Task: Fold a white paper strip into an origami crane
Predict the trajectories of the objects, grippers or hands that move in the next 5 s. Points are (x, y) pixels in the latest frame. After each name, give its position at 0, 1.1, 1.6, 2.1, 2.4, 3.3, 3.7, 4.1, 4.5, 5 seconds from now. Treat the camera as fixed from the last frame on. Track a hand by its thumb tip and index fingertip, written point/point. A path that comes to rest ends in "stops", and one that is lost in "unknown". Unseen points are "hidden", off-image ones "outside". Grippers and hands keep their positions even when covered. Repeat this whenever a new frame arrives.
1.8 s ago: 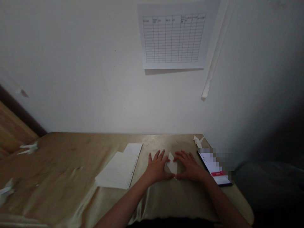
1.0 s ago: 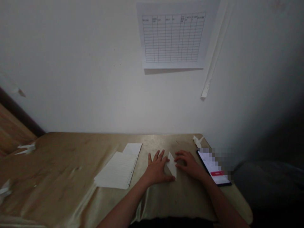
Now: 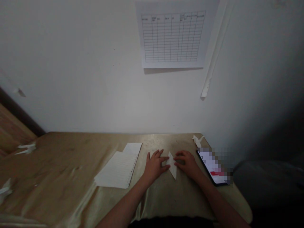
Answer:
folded white origami paper: (172, 165) (172, 165) (171, 165) (172, 165) (172, 165) (172, 164) (171, 162) (170, 159) (172, 152) (170, 155)
left hand: (169, 167)/(169, 159) (170, 168)/(168, 152) (169, 168)/(169, 154) (169, 163)/(169, 157) (169, 163)/(170, 153) (166, 164)/(167, 157) (165, 163)/(164, 158) (164, 157)/(164, 155) (162, 154)/(163, 150) (166, 159)/(165, 153)
right hand: (176, 163)/(174, 160) (176, 165)/(169, 152) (176, 164)/(173, 151) (177, 163)/(173, 158) (176, 164)/(171, 154) (176, 160)/(174, 155) (174, 164)/(174, 160) (175, 161)/(175, 158) (180, 155)/(178, 155) (173, 161)/(171, 159)

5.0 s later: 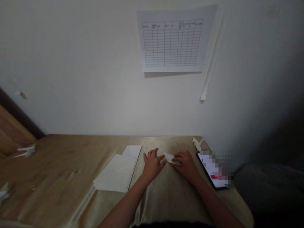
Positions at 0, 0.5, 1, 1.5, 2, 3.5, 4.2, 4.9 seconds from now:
left hand: (165, 162)/(165, 156) (165, 163)/(167, 154) (166, 164)/(168, 160) (166, 166)/(168, 160) (167, 163)/(165, 162) (166, 171)/(168, 166) (168, 170)/(168, 169) (166, 162)/(168, 162)
right hand: (173, 164)/(171, 162) (175, 164)/(170, 159) (176, 165)/(169, 159) (175, 166)/(169, 160) (175, 165)/(169, 160) (176, 168)/(173, 168) (175, 168)/(173, 168) (174, 167)/(172, 162)

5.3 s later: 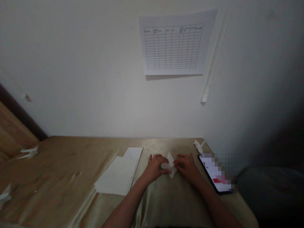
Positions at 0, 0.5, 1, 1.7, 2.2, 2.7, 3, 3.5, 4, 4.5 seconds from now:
left hand: (169, 173)/(169, 163) (166, 168)/(168, 164) (165, 164)/(168, 164) (167, 162)/(167, 164) (167, 163)/(167, 162) (166, 164)/(167, 162) (165, 165)/(167, 161) (169, 164)/(167, 161) (167, 164)/(167, 162) (166, 165)/(166, 160)
right hand: (177, 165)/(173, 166) (178, 167)/(171, 163) (176, 163)/(171, 164) (174, 161)/(173, 163) (173, 162)/(174, 162) stops

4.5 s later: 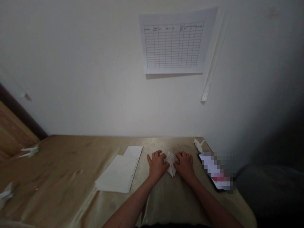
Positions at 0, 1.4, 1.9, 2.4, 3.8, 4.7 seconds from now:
left hand: (166, 163)/(166, 158) (168, 166)/(167, 159) (174, 173)/(167, 158) (173, 176)/(167, 158) (169, 160)/(170, 154) (168, 158)/(169, 158)
right hand: (176, 162)/(174, 158) (175, 166)/(174, 160) (174, 165)/(173, 160) (174, 163)/(173, 160) (173, 163)/(173, 164) (172, 166)/(172, 166)

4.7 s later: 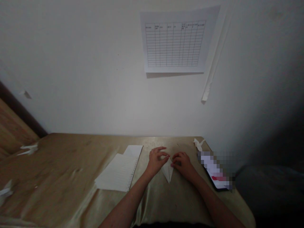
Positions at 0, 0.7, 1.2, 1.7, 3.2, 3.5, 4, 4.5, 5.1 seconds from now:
right hand: (172, 165)/(172, 165) (172, 165)/(173, 166) (171, 163)/(171, 164) (172, 162)/(171, 162) (172, 164)/(171, 164) (172, 164)/(171, 164) (173, 162)/(172, 162) (174, 162)/(173, 161) (176, 160)/(174, 160)

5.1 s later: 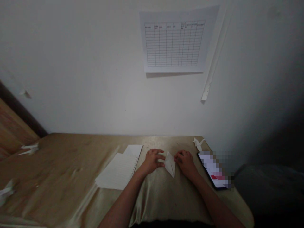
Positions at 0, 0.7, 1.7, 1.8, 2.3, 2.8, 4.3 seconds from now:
right hand: (176, 159)/(174, 159) (174, 160)/(173, 160) (168, 164)/(171, 159) (168, 165)/(171, 159) (167, 169)/(170, 158) (170, 177)/(170, 159) (169, 159)/(171, 157)

